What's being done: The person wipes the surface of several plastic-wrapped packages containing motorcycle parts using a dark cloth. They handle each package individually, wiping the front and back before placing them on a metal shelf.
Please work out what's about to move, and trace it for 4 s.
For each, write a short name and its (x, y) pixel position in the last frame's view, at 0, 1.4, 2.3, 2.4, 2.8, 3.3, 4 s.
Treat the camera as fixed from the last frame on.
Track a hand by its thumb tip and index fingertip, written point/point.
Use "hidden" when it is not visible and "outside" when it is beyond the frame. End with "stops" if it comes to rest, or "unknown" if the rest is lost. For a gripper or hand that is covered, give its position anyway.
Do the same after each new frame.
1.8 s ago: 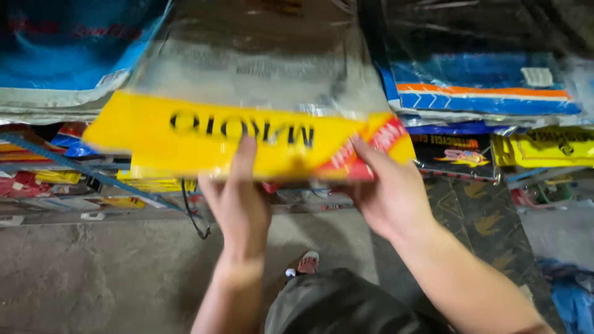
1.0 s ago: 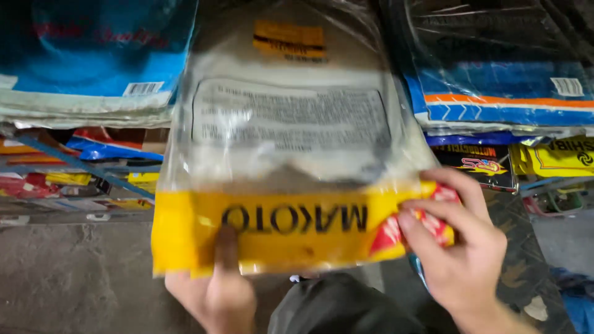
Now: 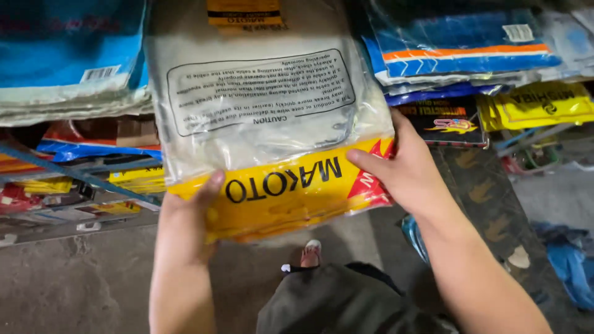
Makoto cable package, clear with yellow header: (267, 107) (331, 173) (520, 248) (498, 254) (491, 256) (474, 250) (474, 250)
stack of Makoto cable packages: (267, 113) (327, 176) (509, 246) (490, 251) (483, 255) (429, 225) (429, 225)
dark blue cloth: hidden hidden hidden hidden (524, 329) (524, 329) (489, 280)
left hand: (216, 183)/(215, 170) (231, 260)/(237, 257) (440, 239)/(443, 228) (432, 238)/(435, 223) (454, 266)/(477, 254) (448, 274)/(459, 256) (430, 302)/(437, 281)
right hand: (355, 162)/(374, 112) (391, 291)/(413, 255) (496, 310)/(515, 316) (473, 303)/(482, 312) (465, 275)/(490, 277) (458, 287)/(478, 284) (526, 304)/(521, 297)

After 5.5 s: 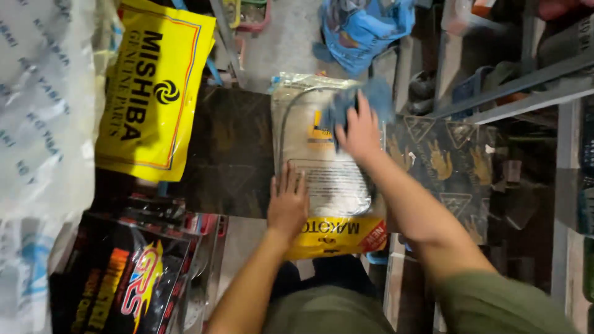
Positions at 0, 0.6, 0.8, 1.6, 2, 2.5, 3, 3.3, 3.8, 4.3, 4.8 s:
Makoto cable package, clear with yellow header: (327, 167) (319, 171) (324, 170) (345, 173) (319, 154) (310, 172) (315, 170) (317, 173) (319, 177) (310, 163) (322, 159)
dark blue cloth: (357, 107) (353, 93) (285, 136) (329, 88) (355, 190) (351, 203) (343, 212) (288, 148) (255, 91) (309, 193) (276, 171)
left hand: (307, 194)/(304, 172) (290, 187)/(286, 184) (284, 185)/(288, 186) (310, 200)/(307, 192) (282, 178)/(283, 175) (327, 196)/(312, 171) (287, 212)/(267, 201) (273, 220)/(267, 215) (273, 213)/(272, 215) (275, 205)/(267, 204) (281, 183)/(277, 172)
right hand: (336, 131)/(346, 115) (326, 104)/(339, 95) (287, 168)/(274, 152) (325, 120)/(317, 101) (371, 220)/(359, 209) (354, 222)/(348, 226) (348, 251)/(337, 224) (298, 175)/(291, 160) (267, 109)/(264, 99) (321, 193)/(318, 184) (277, 184)/(267, 173)

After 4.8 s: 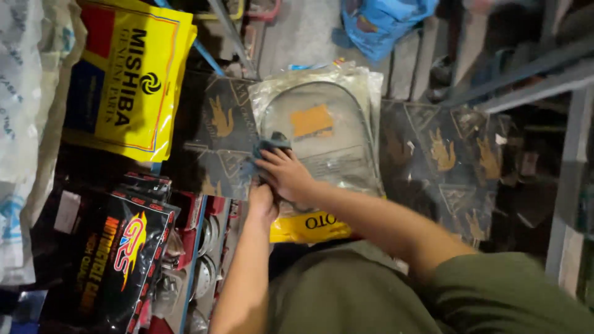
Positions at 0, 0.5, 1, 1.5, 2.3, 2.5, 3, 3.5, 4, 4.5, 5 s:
Makoto cable package, clear with yellow header: (317, 153) (317, 147) (329, 155) (326, 179) (283, 200) (301, 185) (314, 167) (310, 176) (309, 181) (324, 178) (311, 198)
dark blue cloth: (266, 156) (307, 199) (340, 190) (321, 110) (288, 181) (349, 152) (314, 209) (259, 144) (306, 212) (322, 217) (338, 133)
left hand: (273, 170)/(270, 159) (285, 161)/(278, 158) (297, 181)/(283, 169) (294, 209)/(287, 196) (274, 215)/(291, 197) (288, 218)/(298, 191) (287, 201)/(269, 185) (280, 203)/(268, 192) (285, 202)/(275, 201) (291, 195)/(282, 192) (277, 217)/(272, 200)
right hand: (268, 170)/(259, 158) (303, 219)/(297, 198) (330, 208)/(332, 197) (319, 131)/(316, 121) (288, 223)/(292, 186) (336, 196)/(345, 180) (315, 223)/(312, 223) (265, 155)/(255, 146) (298, 237)/(293, 222) (314, 238)/(311, 224) (328, 151)/(326, 135)

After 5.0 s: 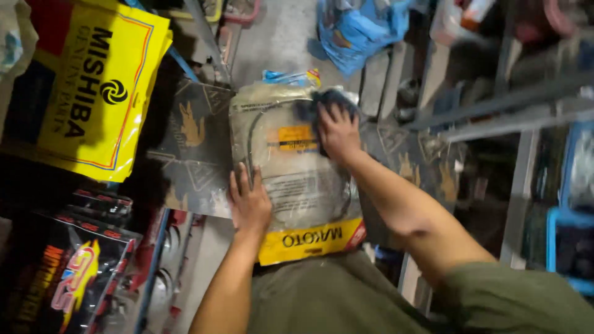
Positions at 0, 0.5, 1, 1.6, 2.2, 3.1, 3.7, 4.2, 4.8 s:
dark blue cloth: (329, 109) (284, 97) (337, 213) (322, 221) (323, 107) (295, 199) (272, 124) (329, 116) (343, 180)
left hand: (264, 188)/(260, 170) (265, 188)/(261, 168) (272, 188)/(270, 169) (273, 185)/(271, 171) (271, 187)/(270, 175) (274, 194)/(269, 169) (276, 194)/(274, 183) (271, 198)/(271, 181) (281, 185)/(255, 167)
right hand: (319, 128)/(318, 111) (286, 117)/(282, 106) (326, 227)/(325, 208) (317, 241)/(310, 228) (308, 132)/(315, 112) (306, 212)/(293, 200) (279, 142)/(270, 130) (314, 135)/(318, 121) (330, 198)/(330, 181)

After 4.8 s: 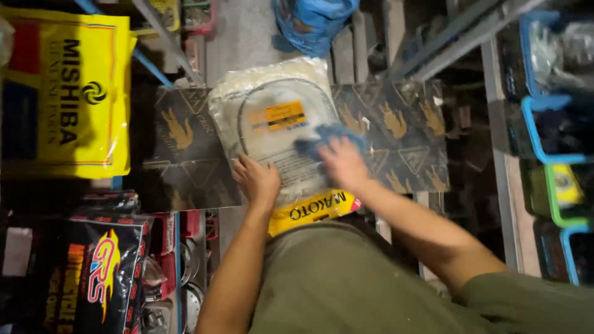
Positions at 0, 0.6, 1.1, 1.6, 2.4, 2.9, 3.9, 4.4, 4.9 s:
Makoto cable package, clear with yellow header: (290, 144) (299, 146) (287, 134) (261, 156) (252, 145) (246, 142) (261, 161) (227, 96) (233, 164)
dark blue cloth: (329, 146) (348, 166) (372, 146) (252, 113) (232, 164) (201, 134) (279, 101) (246, 145) (240, 166)
left hand: (271, 166)/(241, 156) (274, 157)/(266, 158) (354, 167)/(337, 155) (261, 199)/(224, 184) (256, 199)/(222, 186) (270, 196)/(249, 192) (236, 172)/(206, 161) (235, 169)/(248, 159) (250, 217)/(222, 199)
right hand: (322, 166)/(317, 150) (343, 181)/(338, 164) (377, 115)/(372, 115) (258, 137)/(253, 121) (245, 176)/(238, 168) (223, 147)/(205, 139) (288, 110)/(289, 100) (248, 145)/(248, 120) (243, 185)/(232, 180)

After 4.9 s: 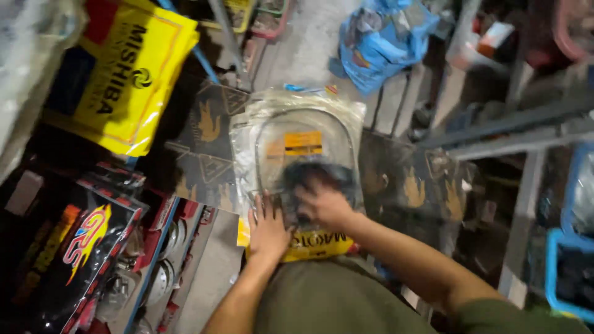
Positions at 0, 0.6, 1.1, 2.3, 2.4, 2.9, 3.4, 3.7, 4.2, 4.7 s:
Makoto cable package, clear with yellow header: (304, 176) (307, 186) (294, 173) outside outside outside outside outside outside hidden
dark blue cloth: (316, 184) (324, 113) (330, 195) (211, 307) (211, 307) (211, 307) (211, 307) (211, 307) (211, 307) (312, 204)
left hand: (296, 231)/(279, 202) (291, 200)/(273, 191) (254, 180)/(250, 172) outside outside outside outside outside outside (239, 209)/(229, 190)
right hand: (307, 200)/(299, 191) (312, 135)/(310, 125) (329, 215)/(326, 211) outside outside outside outside outside outside (282, 208)/(292, 188)

